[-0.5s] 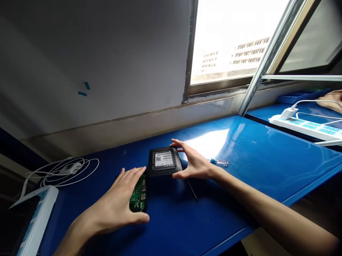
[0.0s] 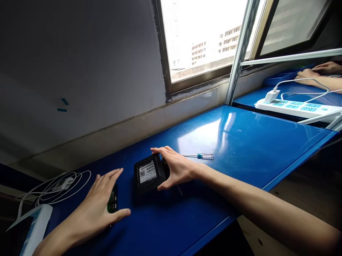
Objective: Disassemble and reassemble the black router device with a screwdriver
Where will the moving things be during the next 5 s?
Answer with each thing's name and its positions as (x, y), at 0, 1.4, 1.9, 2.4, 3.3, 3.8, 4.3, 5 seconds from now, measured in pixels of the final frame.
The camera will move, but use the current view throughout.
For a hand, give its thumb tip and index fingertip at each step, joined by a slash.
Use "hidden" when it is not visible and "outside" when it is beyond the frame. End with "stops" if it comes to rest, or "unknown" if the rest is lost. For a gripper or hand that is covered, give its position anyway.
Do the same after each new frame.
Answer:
black router cover with label: (150, 174) (143, 175) (142, 173) (141, 173) (140, 177) (122, 171) (131, 178) (134, 176)
green router circuit board: (112, 202) (98, 223) stops
left hand: (125, 205)/(121, 170) (148, 188)/(134, 157) (138, 184)/(129, 157) (136, 189)/(127, 156) (140, 196)/(134, 158) (123, 184)/(110, 157) (133, 194)/(122, 163) (135, 195)/(124, 160)
right hand: (159, 192)/(150, 150) (150, 206)/(144, 148) (148, 197)/(145, 146) (148, 194)/(147, 145) (149, 196)/(142, 149) (147, 163)/(153, 135) (150, 159)/(153, 140) (153, 156)/(155, 143)

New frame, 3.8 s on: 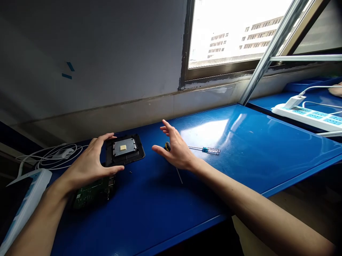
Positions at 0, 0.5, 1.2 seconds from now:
black router cover with label: (125, 150) (132, 159) (136, 157)
left hand: (124, 162)/(113, 134) (133, 174)/(125, 143) (135, 175)/(127, 140)
right hand: (152, 147)/(161, 120) (155, 144)/(160, 126) (158, 141)/(161, 129)

